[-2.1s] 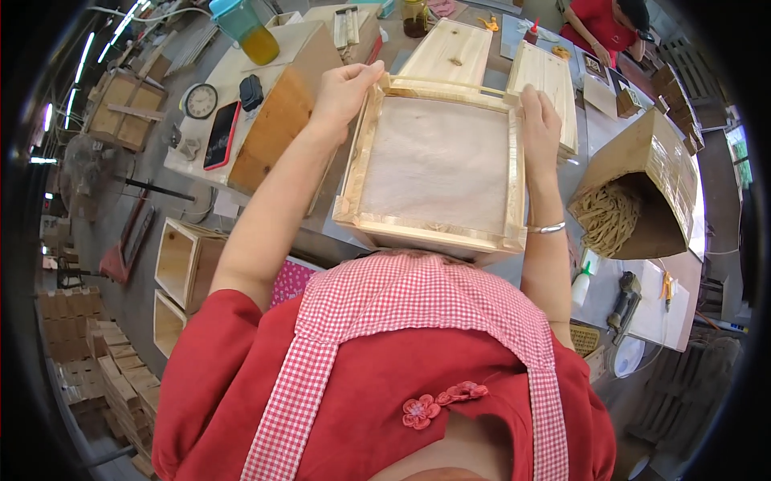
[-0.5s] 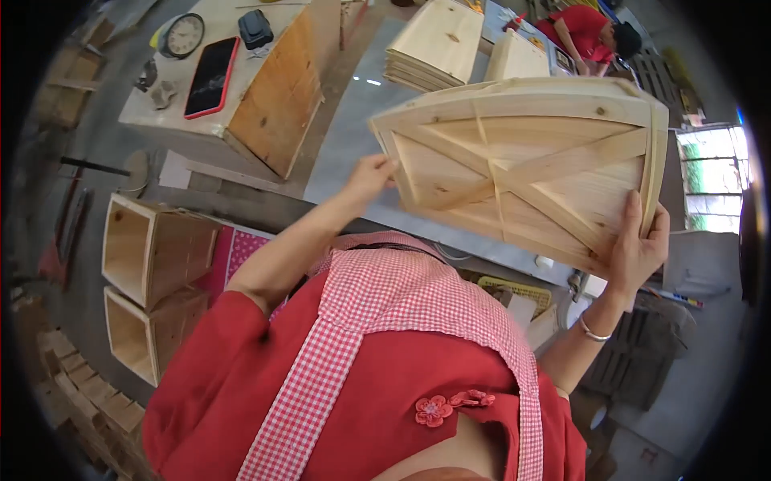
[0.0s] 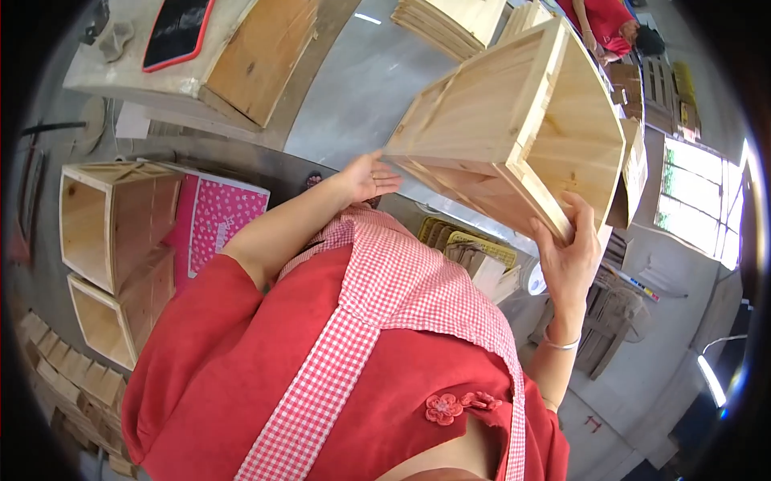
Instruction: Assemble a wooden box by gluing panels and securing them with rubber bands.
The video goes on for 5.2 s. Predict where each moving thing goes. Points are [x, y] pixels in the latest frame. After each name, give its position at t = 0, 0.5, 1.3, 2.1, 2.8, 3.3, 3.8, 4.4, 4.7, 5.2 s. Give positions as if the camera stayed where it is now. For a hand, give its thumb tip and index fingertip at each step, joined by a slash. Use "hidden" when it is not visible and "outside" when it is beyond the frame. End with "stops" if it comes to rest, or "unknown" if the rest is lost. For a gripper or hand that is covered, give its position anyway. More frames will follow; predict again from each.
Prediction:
tapered wooden box: [512, 135] [515, 138] [538, 141] [556, 154] [579, 157] [574, 149] [526, 141] [525, 145] [530, 144] [537, 149]
tan rubber band: hidden hidden hidden hidden hidden [529, 43] [533, 64] [533, 79] [522, 82] [543, 90]
left hand: [383, 156]/[390, 171] [406, 142]/[416, 160] [419, 142]/[427, 154] [554, 57]/[540, 49] [561, 93]/[554, 64] [548, 40]/[545, 39] [557, 32]/[553, 30] [570, 43]/[565, 40] [543, 58]/[548, 76] [532, 68]/[545, 89]
right hand: [536, 223]/[563, 196] [542, 218]/[558, 165] [554, 207]/[559, 160] [533, 191]/[559, 141] [530, 185]/[539, 152] [536, 183]/[548, 147] [561, 59]/[582, 48] [564, 65]/[583, 52] [570, 58]/[586, 49] [569, 53]/[580, 50]

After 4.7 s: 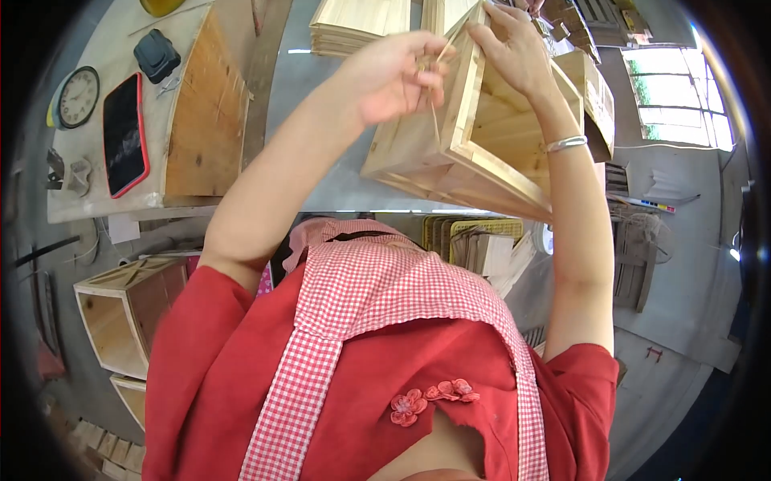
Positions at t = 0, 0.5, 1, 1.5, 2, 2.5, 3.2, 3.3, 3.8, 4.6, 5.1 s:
tapered wooden box: [472, 126] [482, 127] [493, 120] [500, 126] [509, 150] [400, 114] [452, 128] [445, 118] [512, 139] [467, 122] [453, 117]
left hand: [444, 42]/[457, 56] [425, 64]/[451, 74] [390, 57]/[413, 62] [457, 53]/[437, 47] [497, 75]/[484, 36] [555, 158]/[534, 149] [304, 178]/[298, 150] [311, 190]/[310, 171] [301, 185]/[304, 181] [427, 15]/[430, 21] [421, 2]/[422, 10]
right hand: [476, 26]/[491, 8] [472, 22]/[486, 11] [584, 103]/[585, 82] [578, 109]/[572, 100] [571, 118]/[564, 103] [432, 165]/[421, 173] [544, 112]/[546, 116] [550, 112]/[561, 110] [492, 202]/[511, 184] [536, 56]/[530, 64] [523, 56]/[518, 47]

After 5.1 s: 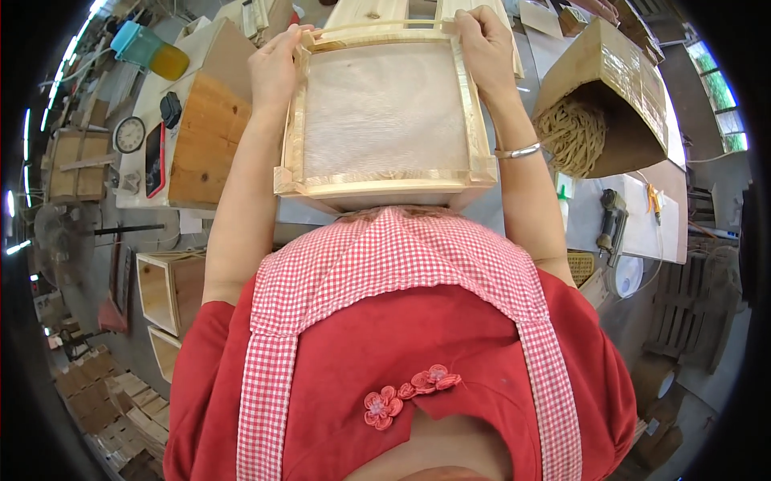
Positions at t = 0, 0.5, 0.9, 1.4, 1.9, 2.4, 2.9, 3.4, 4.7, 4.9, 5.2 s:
tapered wooden box: [385, 118] [372, 123] [323, 102] [279, 76] [311, 49] [374, 89] [370, 87] [367, 87] [353, 95] [348, 88] [348, 96]
left hand: [292, 28]/[314, 30] [313, 106]/[340, 108] [297, 111]/[334, 110] [164, 78]/[208, 51] [213, 102]/[243, 73] [255, 134]/[282, 117] [268, 23]/[277, 27] [264, 25]/[271, 30] [260, 19]/[265, 24] [254, 20]/[257, 25] [256, 15]/[258, 21]
right hand: [459, 25]/[458, 19] [454, 152]/[442, 162] [438, 127]/[428, 132] outside [450, 43]/[415, 34] [482, 103]/[469, 92] [435, 8]/outside [435, 9]/outside outside/[433, 1] outside/[436, 11] [475, 67]/[454, 56]

